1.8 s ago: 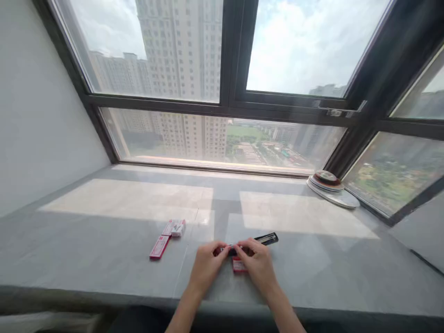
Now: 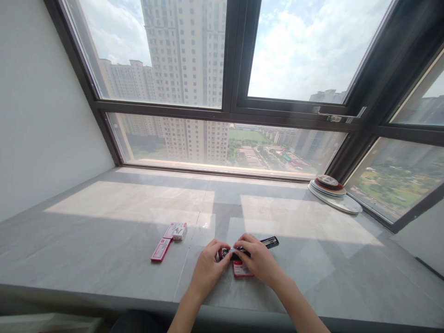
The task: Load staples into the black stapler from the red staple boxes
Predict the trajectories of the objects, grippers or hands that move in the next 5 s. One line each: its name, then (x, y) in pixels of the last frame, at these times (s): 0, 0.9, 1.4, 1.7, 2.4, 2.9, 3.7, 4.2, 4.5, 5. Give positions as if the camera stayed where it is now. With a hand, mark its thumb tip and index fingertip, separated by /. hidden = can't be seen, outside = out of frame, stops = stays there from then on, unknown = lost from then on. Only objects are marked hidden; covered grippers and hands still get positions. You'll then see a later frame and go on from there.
black stapler: (246, 250) (249, 251) (235, 251) (253, 246) (241, 259) stops
red staple box: (161, 249) (161, 249) (161, 249) (161, 249) (161, 249) (193, 275) (231, 269) stops
red staple box: (171, 231) (171, 231) (171, 231) (171, 231) (171, 231) (171, 231) (169, 231) (216, 262) (232, 264) (231, 265)
small white patterned box: (180, 231) (180, 231) (180, 231) (180, 231) (180, 231) (180, 231) (180, 231) (180, 231) (180, 231) (204, 235)
left hand: (231, 252)/(232, 250) (231, 260)/(232, 252) (223, 259)/(228, 251) (238, 284)/(265, 281) (200, 254)/(198, 239) (199, 292)/(199, 260) (171, 234)/(173, 226) (216, 276)/(215, 248) (239, 286)/(239, 250) (206, 230)/(207, 232)
right hand: (238, 250)/(234, 251) (271, 245)/(266, 239) (241, 256)/(238, 254) (253, 246)/(256, 243) (243, 256)/(243, 248) (243, 257)/(242, 252) (243, 258)/(242, 253) (242, 258)/(241, 253) (244, 257)/(243, 251) (237, 285)/(249, 255)

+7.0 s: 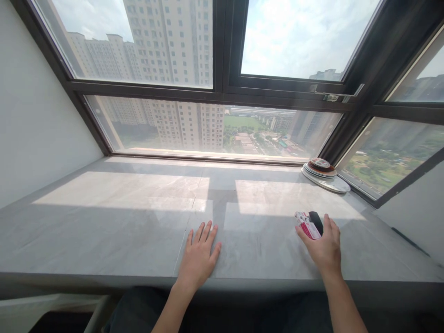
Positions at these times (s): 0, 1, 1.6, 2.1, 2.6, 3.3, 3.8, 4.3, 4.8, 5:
small white patterned box: (302, 218) (293, 215) stops
left hand: (220, 245)/(220, 227) (229, 240)/(228, 222) unknown
right hand: (301, 228)/(328, 216) (251, 240)/(252, 224) stops

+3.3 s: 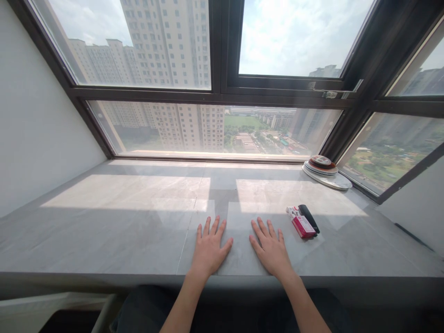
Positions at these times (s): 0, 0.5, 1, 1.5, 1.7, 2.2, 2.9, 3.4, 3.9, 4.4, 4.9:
black stapler: (309, 218) (309, 218) (309, 218) (309, 218) (310, 218) (256, 218) (261, 225) (260, 225) (265, 231) (238, 230) (249, 228)
red staple box: (304, 231) (304, 231) (304, 231) (303, 231) (303, 231) (248, 231) (226, 227) (226, 227) (227, 227) (234, 248) (239, 246)
red staple box: (304, 228) (304, 228) (304, 228) (304, 228) (304, 228) (248, 227) (213, 220) (208, 215) stops
red staple box: (305, 224) (305, 224) (305, 224) (305, 224) (305, 224) (250, 223) (213, 215) (196, 233) stops
small white patterned box: (293, 212) (293, 212) (293, 212) (293, 212) (293, 212) (247, 211) (234, 209) stops
left hand: (230, 239)/(228, 221) (231, 239)/(229, 222) (231, 240)/(228, 222) (231, 240)/(229, 222) (231, 239)/(229, 222) (229, 236)/(226, 222) (218, 219)/(212, 212) (199, 233)/(193, 231) (230, 229)/(224, 218) (236, 253)/(237, 234) (231, 252)/(233, 238)
right hand: (254, 238)/(253, 222) (254, 238)/(254, 221) (254, 238)/(254, 222) (291, 221)/(291, 205) (314, 212)/(312, 204) (258, 216)/(260, 205) (265, 224)/(277, 212) (264, 225)/(274, 212) (268, 236)/(269, 224) (234, 232)/(232, 220) (276, 222)/(270, 225)

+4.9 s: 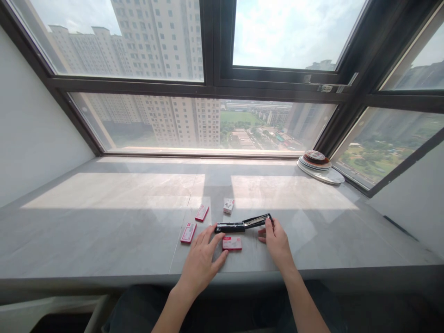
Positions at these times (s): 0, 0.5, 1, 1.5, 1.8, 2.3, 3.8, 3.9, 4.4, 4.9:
black stapler: (243, 225) (244, 226) (244, 224) (244, 225) (242, 226) (244, 225) (235, 224) (241, 227) (238, 223) (182, 228)
red staple box: (232, 243) (235, 242) (226, 243) (224, 243) (236, 241) (234, 242) (203, 230) (208, 228) hidden hidden
red staple box: (202, 213) (202, 213) (202, 213) (202, 213) (202, 213) (202, 213) (204, 209) (207, 208) (218, 207) (166, 215)
red staple box: (188, 232) (188, 232) (188, 232) (188, 232) (188, 232) (188, 232) (197, 227) hidden hidden hidden
small white patterned box: (228, 205) (228, 205) (228, 205) (228, 205) (228, 205) (228, 205) (228, 205) (228, 205) (226, 209) (175, 217)
left hand: (224, 250)/(227, 235) (224, 250)/(224, 241) (222, 250)/(224, 239) (221, 249)/(222, 240) (218, 245)/(217, 241) (229, 243)/(230, 233) (206, 231)/(207, 227) (213, 229)/(214, 214) (229, 222)/(231, 211) (174, 232)/(179, 219)
right hand: (270, 219)/(264, 221) (243, 238)/(245, 247) (225, 226)/(225, 227) (228, 244)/(227, 246) (252, 236)/(253, 243) (262, 227)/(264, 221) (234, 223)/(235, 219) (237, 221)/(237, 218) (240, 216)/(236, 219) (183, 221)/(183, 225)

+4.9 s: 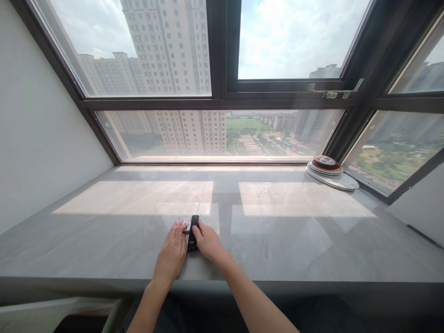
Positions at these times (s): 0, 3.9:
left hand: (186, 237)/(191, 225) (232, 251)/(238, 236)
right hand: (194, 227)/(194, 231) (248, 237)/(248, 222)

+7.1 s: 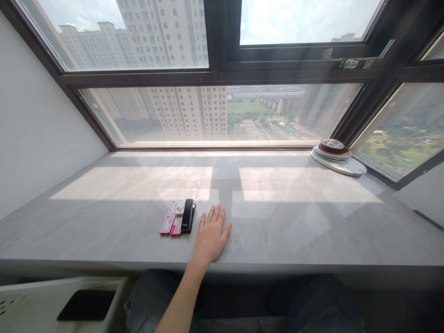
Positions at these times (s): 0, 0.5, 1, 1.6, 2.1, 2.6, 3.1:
black stapler: (188, 216) (188, 216) (188, 216) (188, 216) (233, 208) (237, 206) (246, 210)

